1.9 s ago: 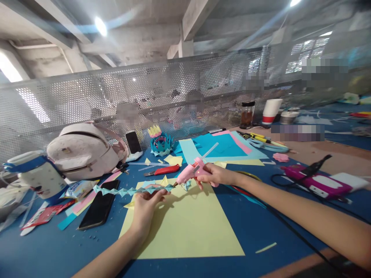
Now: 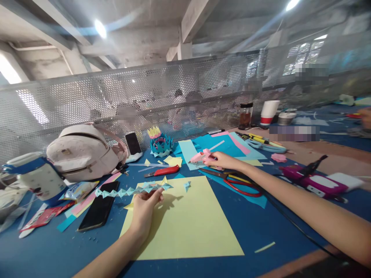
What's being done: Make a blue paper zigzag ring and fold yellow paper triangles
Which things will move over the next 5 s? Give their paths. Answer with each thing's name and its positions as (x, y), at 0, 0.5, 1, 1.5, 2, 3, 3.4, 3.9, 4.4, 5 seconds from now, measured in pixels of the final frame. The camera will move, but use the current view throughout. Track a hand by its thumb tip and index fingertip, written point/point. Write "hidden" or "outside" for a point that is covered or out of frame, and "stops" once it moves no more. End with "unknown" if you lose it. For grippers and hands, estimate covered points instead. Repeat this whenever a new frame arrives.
light blue paper zigzag strip: (133, 191) (133, 191) (136, 190) (138, 191) (147, 187) (153, 183) (150, 186) (149, 185) stops
small folded blue paper piece: (187, 185) (187, 185) (187, 187) (186, 190) (183, 196) (183, 198) (181, 202) (181, 202) (180, 199) (181, 198)
left hand: (163, 186)/(160, 197) (163, 186)/(161, 199) (168, 189)/(165, 200) (172, 191)/(170, 198) (174, 193)/(169, 206) (181, 196)/(176, 197) (181, 195)/(174, 205) (181, 197)/(174, 203) (185, 201)/(176, 199) (180, 198)/(172, 196)
right hand: (204, 162)/(210, 164) (214, 147)/(218, 149) (189, 189)/(191, 188) (186, 188)/(191, 189) (184, 197)/(190, 195) (183, 199)/(189, 198) (181, 203)/(189, 202) (179, 201)/(181, 201) (181, 200)/(184, 201) (181, 200)/(185, 201)

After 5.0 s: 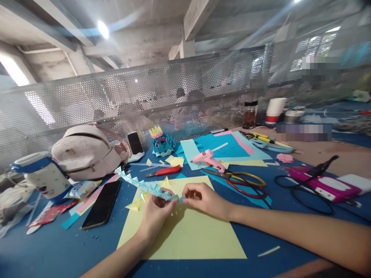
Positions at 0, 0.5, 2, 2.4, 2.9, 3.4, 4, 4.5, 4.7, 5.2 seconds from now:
light blue paper zigzag strip: (147, 187) (149, 186) (146, 192) (143, 191) (142, 199) stops
left hand: (180, 199)/(172, 197) (182, 201)/(176, 200) (184, 200)/(176, 213) (183, 199)/(178, 209) (178, 192)/(178, 203) (176, 191)/(176, 206) (175, 190)/(176, 202) (174, 191)/(176, 204) (175, 191)/(175, 206) (174, 191)/(175, 207)

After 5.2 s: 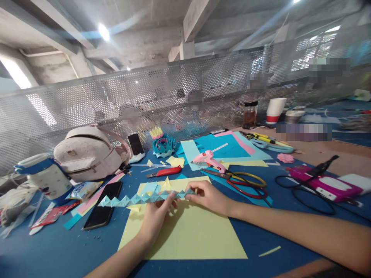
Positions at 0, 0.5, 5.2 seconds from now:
light blue paper zigzag strip: (142, 198) (145, 198) (158, 199)

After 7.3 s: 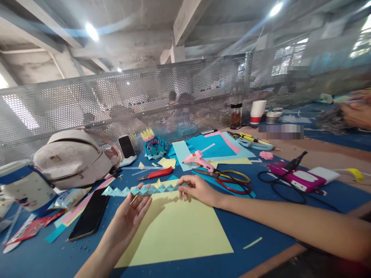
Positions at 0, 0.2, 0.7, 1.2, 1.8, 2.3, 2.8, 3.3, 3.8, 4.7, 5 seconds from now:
light blue paper zigzag strip: (143, 190) (144, 189) (152, 195) (158, 206) (160, 211) (162, 211) (164, 202) stops
left hand: (133, 195)/(138, 188) (127, 193)/(132, 181) (129, 196)/(132, 195) (133, 194)/(135, 193) (148, 179)/(151, 189) (147, 181)/(143, 202) (156, 188)/(157, 194) (163, 196)/(165, 194) (165, 198)/(167, 200) stops
right hand: (176, 190)/(178, 190) (177, 187)/(180, 184) (186, 179)/(185, 182) (186, 178)/(186, 185) (173, 176)/(176, 186) (172, 179)/(181, 189) (173, 184)/(181, 192) (171, 196)/(178, 202) (171, 198)/(177, 204) stops

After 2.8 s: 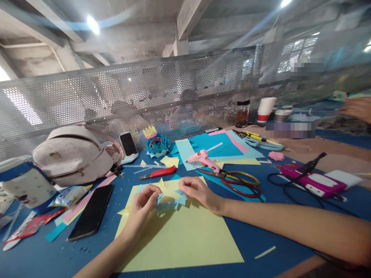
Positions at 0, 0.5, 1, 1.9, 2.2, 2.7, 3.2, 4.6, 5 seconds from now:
left hand: (160, 190)/(161, 196) (167, 198)/(169, 197) (170, 201)/(171, 203) (169, 202)/(172, 204) (170, 203)/(172, 206) (168, 201)/(169, 205) (170, 203)/(171, 200) (165, 199)/(166, 198) (167, 200)/(165, 197)
right hand: (179, 187)/(186, 194) (176, 199)/(183, 205) (176, 202)/(182, 208) (174, 202)/(181, 209) (174, 202)/(180, 209) (173, 201)/(178, 207) (173, 199)/(178, 206) (174, 197)/(180, 205) (174, 196)/(179, 205)

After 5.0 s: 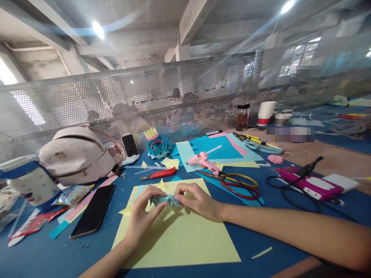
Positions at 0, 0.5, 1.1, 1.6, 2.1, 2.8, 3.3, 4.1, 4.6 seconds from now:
left hand: (167, 200)/(165, 197) (166, 200)/(165, 195) (165, 199)/(165, 196) (165, 199)/(165, 196) (165, 198)/(166, 195) (163, 196)/(168, 192) (158, 192)/(167, 193) (160, 194)/(167, 194) (163, 197)/(165, 193)

